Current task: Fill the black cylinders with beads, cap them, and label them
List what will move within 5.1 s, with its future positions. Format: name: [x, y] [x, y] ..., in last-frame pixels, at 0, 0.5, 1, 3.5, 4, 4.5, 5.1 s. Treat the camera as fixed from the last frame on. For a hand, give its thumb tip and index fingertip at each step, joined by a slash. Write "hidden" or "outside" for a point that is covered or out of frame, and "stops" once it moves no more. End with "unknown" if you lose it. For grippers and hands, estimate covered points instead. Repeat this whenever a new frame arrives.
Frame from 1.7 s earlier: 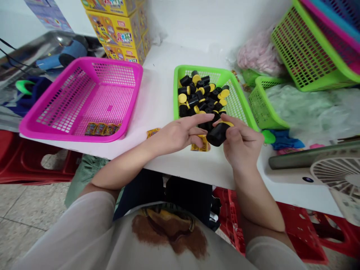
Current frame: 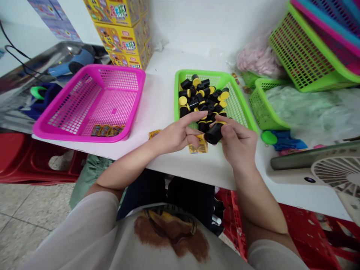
black cylinder with yellow cap: [215, 133] [211, 132] [200, 136] [196, 145] [195, 156] [194, 157] [147, 137]
yellow printed label sleeve: [199, 145] [195, 135] [191, 137] hidden hidden hidden [143, 140]
left hand: [199, 141]/[207, 113] [201, 149]/[197, 106] [204, 149]/[209, 111] unknown
right hand: [221, 127]/[212, 117] [208, 132]/[209, 121] [197, 141]/[198, 130] [195, 158]/[188, 151] unknown

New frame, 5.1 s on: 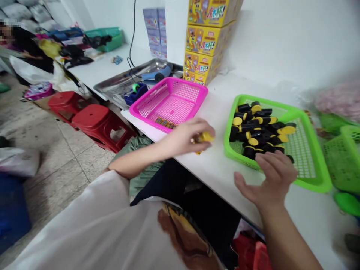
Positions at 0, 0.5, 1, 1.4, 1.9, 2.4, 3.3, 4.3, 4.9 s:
black cylinder with yellow cap: [202, 138] [148, 115] [152, 118] [154, 118] [157, 118] stops
yellow printed label sleeve: [199, 139] [148, 115] [152, 118] [154, 118] [157, 118] stops
black cylinder with yellow cap: hidden hidden [246, 149] [265, 138] [284, 147] [272, 147] [283, 151] stops
yellow printed label sleeve: hidden hidden hidden hidden [198, 144] [209, 152] [260, 158] [264, 159] [258, 148]
left hand: [211, 147]/[213, 139] [149, 114]/[151, 113] [153, 117]/[158, 113] [180, 122]/[187, 118] [190, 147]/[197, 145] [207, 149]/[210, 152] [269, 166]/[263, 135] [269, 155]/[263, 118] [267, 145]/[257, 132]
right hand: [230, 168]/[253, 156] [251, 149]/[251, 144] [237, 151]/[240, 146] [252, 147]/[265, 134] [278, 152]/[284, 146] [271, 153]/[271, 147] [297, 156]/[325, 135] [288, 156]/[290, 146] [289, 158]/[304, 147]

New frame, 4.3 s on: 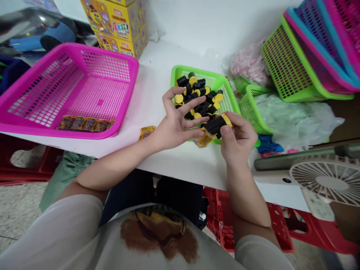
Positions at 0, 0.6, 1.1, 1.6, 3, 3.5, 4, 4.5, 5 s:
black cylinder with yellow cap: [217, 124] [218, 123] [222, 124] [255, 121] [209, 128] [206, 136] [203, 124] [192, 137] [194, 142]
yellow printed label sleeve: [205, 138] [198, 128] [207, 117] [202, 129] [196, 130] [195, 137] [197, 126] [189, 139] [189, 141]
left hand: [207, 133]/[195, 94] [204, 123]/[194, 110] [205, 120]/[203, 122] [211, 133]/[198, 133] [202, 136]/[206, 122] [205, 144]/[201, 141] [214, 136]/[207, 122] [203, 151]/[201, 129] [202, 147]/[202, 122]
right hand: [221, 129]/[221, 117] [222, 130]/[230, 117] [232, 129]/[232, 118] [270, 124]/[269, 113] [207, 130]/[207, 117] [208, 143]/[206, 132] [190, 140]/[206, 118] [185, 146]/[192, 134] [192, 148]/[187, 144]

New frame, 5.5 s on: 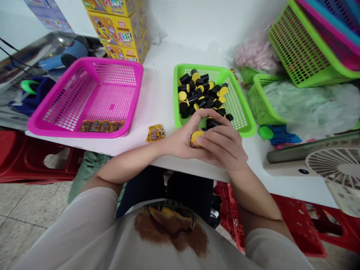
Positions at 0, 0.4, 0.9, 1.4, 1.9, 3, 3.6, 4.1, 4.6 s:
black cylinder with yellow cap: [197, 139] [198, 137] [62, 126] [69, 126] [76, 126] stops
yellow printed label sleeve: [194, 137] [194, 139] [63, 127] [70, 127] [76, 126] stops
black cylinder with yellow cap: hidden hidden hidden hidden hidden hidden [214, 110] [215, 107] [231, 105]
yellow printed label sleeve: hidden hidden hidden hidden hidden hidden hidden [184, 145] [204, 122]
small stack of yellow labels: hidden hidden [155, 138] [155, 138] [157, 136] [170, 160] [176, 153] stops
left hand: [213, 153]/[219, 117] [210, 152]/[208, 130] [89, 112]/[74, 114] unknown
right hand: [202, 155]/[195, 144] [193, 146]/[197, 141] [202, 121]/[199, 115] [199, 123]/[196, 121] [199, 123]/[195, 122] [221, 112]/[218, 109] [207, 118]/[208, 109] [209, 113]/[211, 100] [226, 113]/[232, 103]

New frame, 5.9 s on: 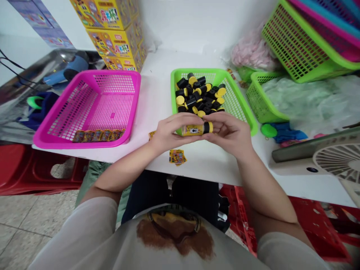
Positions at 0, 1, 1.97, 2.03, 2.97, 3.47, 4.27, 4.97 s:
black cylinder with yellow cap: [202, 128] [199, 136] [189, 141] [176, 141] [138, 130] [124, 126] stops
yellow printed label sleeve: [193, 130] [195, 139] [186, 143] [173, 143] [137, 130] [124, 126] stops
black cylinder with yellow cap: hidden hidden hidden hidden [205, 116] [205, 113] [214, 115] [215, 114]
small stack of yellow labels: [178, 157] [178, 157] [178, 157] [178, 157] [178, 157] [178, 158] [172, 162] [172, 159]
left hand: [202, 138]/[203, 125] [205, 145]/[198, 122] [195, 150]/[191, 141] [181, 148]/[181, 141] [121, 107]/[123, 100] [181, 158]/[163, 154] [169, 155]/[170, 147] [176, 153]/[177, 146]
right hand: [200, 138]/[201, 120] [189, 148]/[196, 131] [187, 148]/[191, 139] [189, 144]/[192, 133] [203, 120]/[201, 117] [200, 118]/[200, 112] [207, 119]/[211, 112] [207, 119]/[211, 110]

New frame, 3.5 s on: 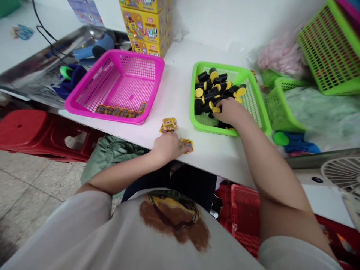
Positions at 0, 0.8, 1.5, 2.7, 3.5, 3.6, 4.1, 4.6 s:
black cylinder with yellow cap: [219, 110] [229, 112] [230, 110] [235, 106] [229, 112] [228, 112] [218, 118] [213, 124]
yellow printed label sleeve: hidden [180, 144] [185, 140] [214, 112] [213, 114] [213, 114] [208, 118] [206, 124]
left hand: [189, 147]/[172, 141] [177, 142]/[180, 135] [185, 141]/[186, 136] [214, 111]/[221, 84] [212, 114]/[218, 82] [211, 117]/[219, 85] [213, 126]/[221, 98] [206, 128]/[229, 104]
right hand: [213, 114]/[214, 108] [221, 115]/[226, 108] [222, 114]/[228, 106] [245, 99]/[236, 100] [229, 115]/[231, 104] [227, 117]/[230, 106] [216, 125]/[220, 114] [214, 131]/[213, 121]

